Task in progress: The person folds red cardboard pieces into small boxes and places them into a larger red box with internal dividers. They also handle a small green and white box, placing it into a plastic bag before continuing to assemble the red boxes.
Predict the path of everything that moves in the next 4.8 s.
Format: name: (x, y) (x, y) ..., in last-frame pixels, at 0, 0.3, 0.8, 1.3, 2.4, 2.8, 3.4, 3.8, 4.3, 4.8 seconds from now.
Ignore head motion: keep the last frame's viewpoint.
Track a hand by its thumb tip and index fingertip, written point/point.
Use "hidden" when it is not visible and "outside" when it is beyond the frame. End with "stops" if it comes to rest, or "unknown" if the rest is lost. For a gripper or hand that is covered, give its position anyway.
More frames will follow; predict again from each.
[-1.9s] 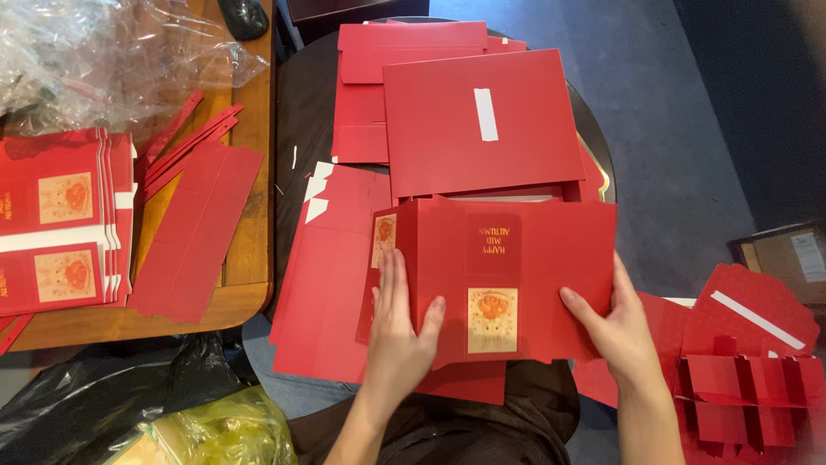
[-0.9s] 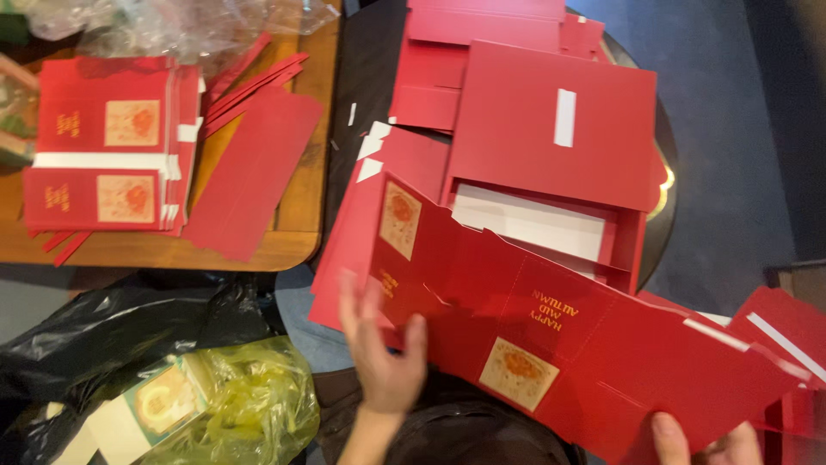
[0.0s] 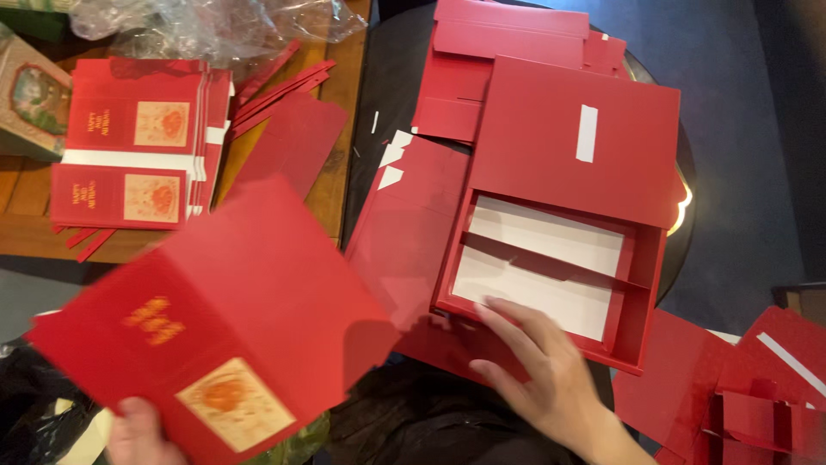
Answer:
red printed cardboard divider sheet: (219, 329) (272, 269) (405, 288) (415, 279) (431, 288) (432, 292) (438, 292) (436, 292) (437, 290) (441, 286)
large red box with divider: (563, 209) (590, 203) (595, 188) stops
left hand: (135, 393)/(153, 352) (166, 303)/(185, 276) (396, 241)/(398, 225) (413, 233)/(413, 225) (431, 274)/(442, 254) (437, 262)/(431, 249) (429, 252)/(426, 233) (439, 239)/(437, 232) (441, 235)/(437, 232) (451, 220)/(438, 226)
right hand: (485, 363)/(487, 304) (566, 342)/(562, 309) (552, 323)/(543, 266) (467, 230)/(462, 209) (479, 283)/(465, 249) (474, 265)/(473, 250) (469, 256)/(476, 245) stops

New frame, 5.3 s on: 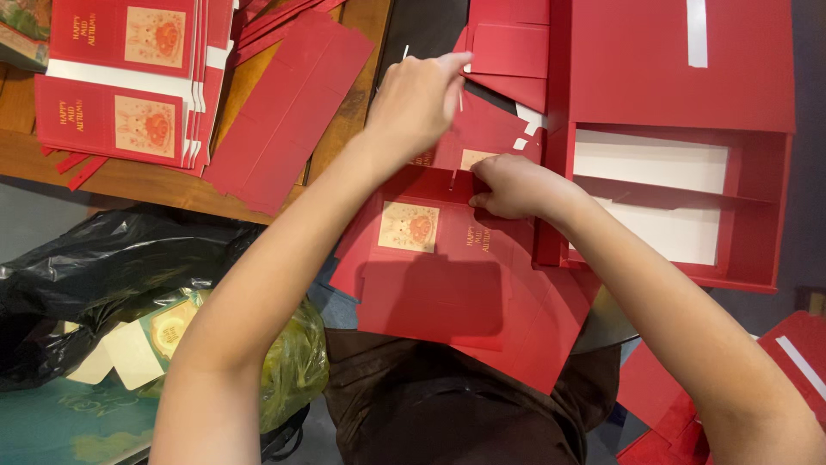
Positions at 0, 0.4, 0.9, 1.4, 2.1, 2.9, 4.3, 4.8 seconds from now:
red printed cardboard divider sheet: (439, 243) (438, 252) (435, 259) (454, 234) (438, 222) (449, 219) (451, 220) (448, 226)
left hand: (456, 91)/(465, 75) (401, 217)/(404, 201) (395, 257)/(399, 223) (411, 195)/(423, 180) (446, 322)/(460, 249) (449, 369)/(464, 265) (434, 281)/(444, 264) (423, 274)/(430, 265)
right hand: (476, 206)/(484, 190) (481, 225)/(477, 208) (471, 263)/(467, 223) (478, 302)/(495, 254) (492, 340)/(506, 277) (484, 336)/(495, 305) (497, 309)/(538, 286) (492, 284)/(484, 272)

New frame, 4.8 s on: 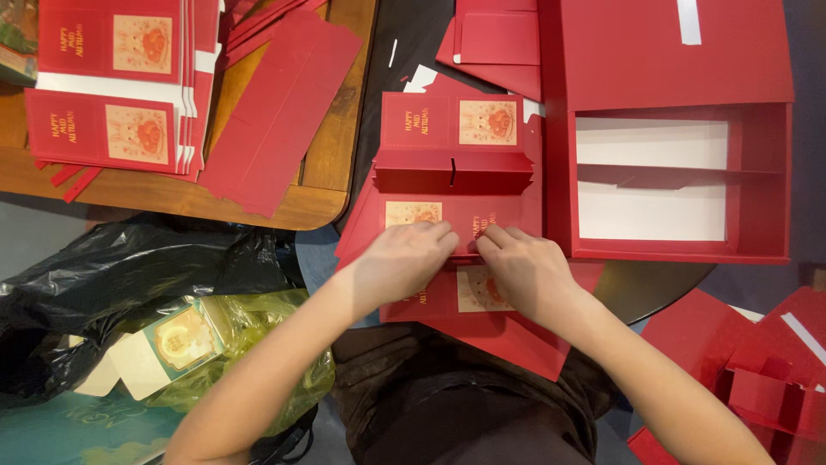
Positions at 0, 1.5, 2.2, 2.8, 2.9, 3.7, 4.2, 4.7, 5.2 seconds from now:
left hand: (431, 258)/(437, 249) (448, 251)/(443, 247) (451, 248)/(441, 249) (451, 246)/(452, 239) (452, 244)/(453, 237) (452, 244)/(454, 239) (452, 233)/(447, 237) (442, 236)/(453, 234) (444, 232)/(453, 225)
right hand: (501, 266)/(492, 254) (468, 259)/(475, 249) (474, 261)/(472, 248) (470, 263)/(472, 247) (470, 261)/(472, 248) (465, 257)/(473, 243) (467, 250)/(476, 237) stops

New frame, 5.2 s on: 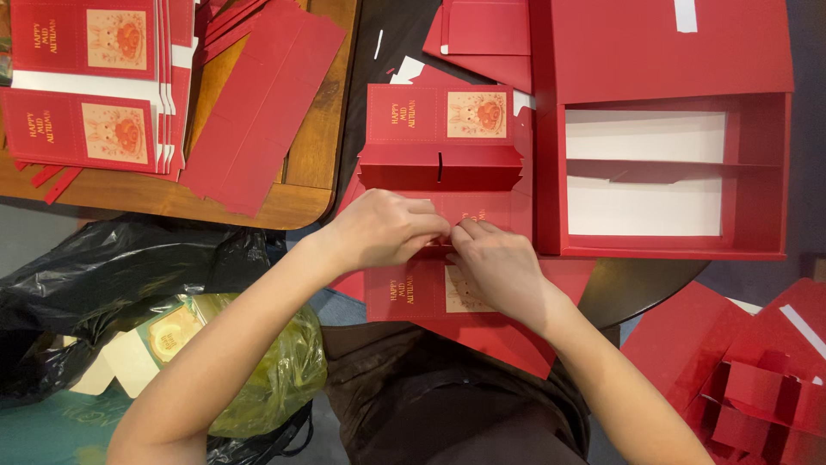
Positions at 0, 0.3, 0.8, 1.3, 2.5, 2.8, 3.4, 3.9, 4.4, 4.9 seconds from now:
left hand: (431, 237)/(440, 230) (423, 240)/(436, 230) (394, 186)/(403, 175) (270, 140)/(277, 102) (440, 251)/(435, 242) (432, 261)/(430, 244) (440, 255)/(436, 245) (438, 254)/(438, 243) (428, 263)/(432, 241) (434, 255)/(433, 241)

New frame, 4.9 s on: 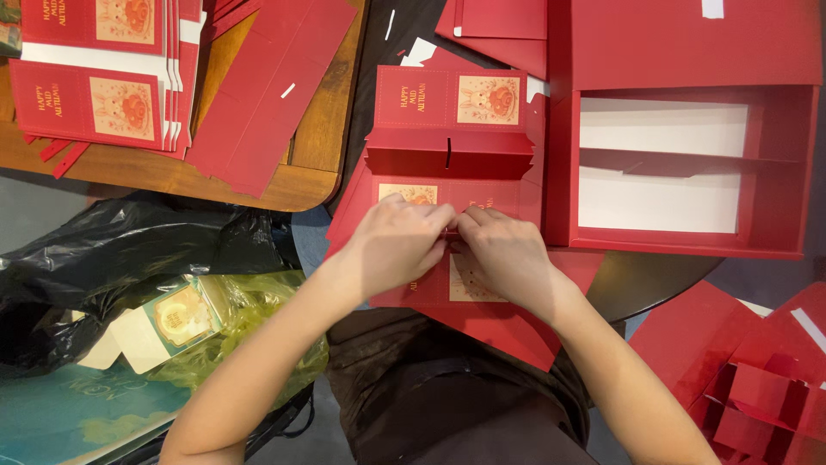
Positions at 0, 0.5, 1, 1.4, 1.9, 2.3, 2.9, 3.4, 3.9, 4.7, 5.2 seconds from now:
left hand: (438, 243)/(438, 228) (432, 245)/(433, 228) (436, 246)/(433, 231) (439, 247)/(431, 234) (436, 246)/(425, 229) (432, 247)/(428, 226) (440, 236)/(434, 232) (432, 250)/(439, 236) (447, 240)/(460, 219) (443, 246)/(446, 212) (442, 239)/(439, 227)

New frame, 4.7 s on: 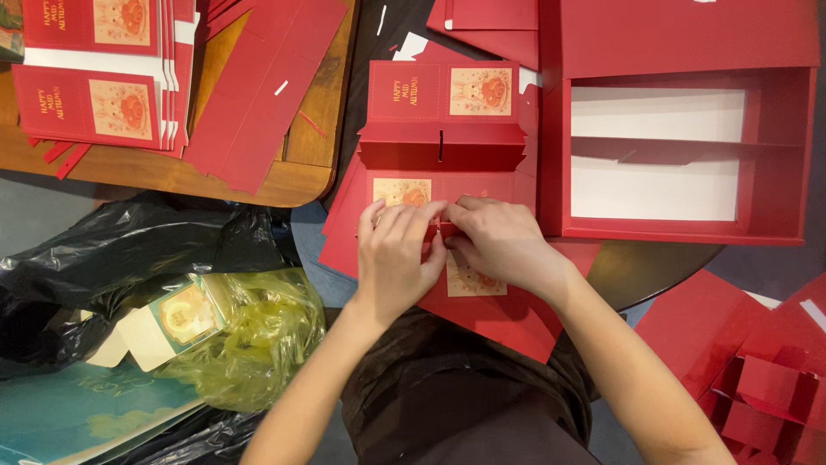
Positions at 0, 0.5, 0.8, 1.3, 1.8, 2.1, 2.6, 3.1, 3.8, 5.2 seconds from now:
red printed cardboard divider sheet: (441, 182) (443, 177) (441, 178) (440, 184) (445, 202) stops
left hand: (438, 237)/(440, 202) (437, 230)/(434, 218) (428, 239)/(425, 225) (428, 239)/(428, 219) (347, 249)/(376, 249) (389, 253)/(413, 249) (402, 256)/(427, 254) (406, 258)/(431, 256) (414, 257)/(442, 254) (417, 259)/(451, 260)
right hand: (457, 241)/(456, 221) (455, 236)/(458, 222) (453, 239)/(459, 223) (447, 255)/(458, 221) (461, 245)/(452, 225) (468, 239)/(456, 227) (477, 261)/(452, 250) (468, 259)/(451, 249) (460, 253)/(437, 242) (461, 259)/(436, 245)

